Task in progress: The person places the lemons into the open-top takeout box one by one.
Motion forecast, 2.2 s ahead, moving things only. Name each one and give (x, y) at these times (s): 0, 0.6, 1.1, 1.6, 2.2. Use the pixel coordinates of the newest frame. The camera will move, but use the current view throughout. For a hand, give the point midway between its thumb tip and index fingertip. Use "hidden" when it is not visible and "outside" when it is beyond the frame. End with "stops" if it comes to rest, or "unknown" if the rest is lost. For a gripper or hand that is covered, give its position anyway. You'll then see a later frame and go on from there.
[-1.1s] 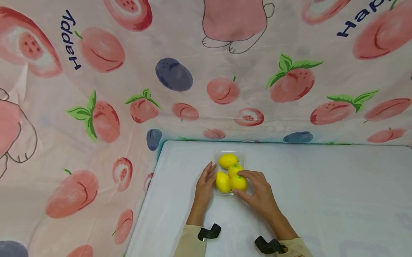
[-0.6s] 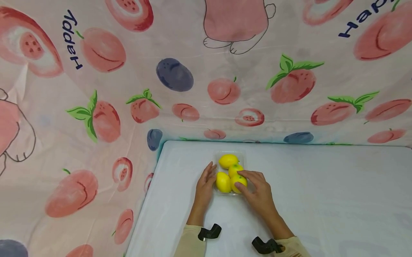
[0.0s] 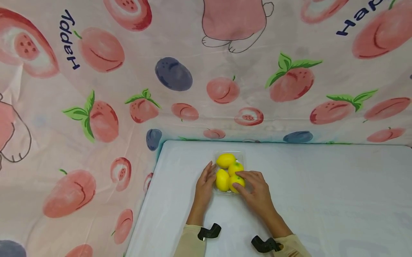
right hand: (235, 179) (234, 181) (233, 181) (235, 181) (262, 176)

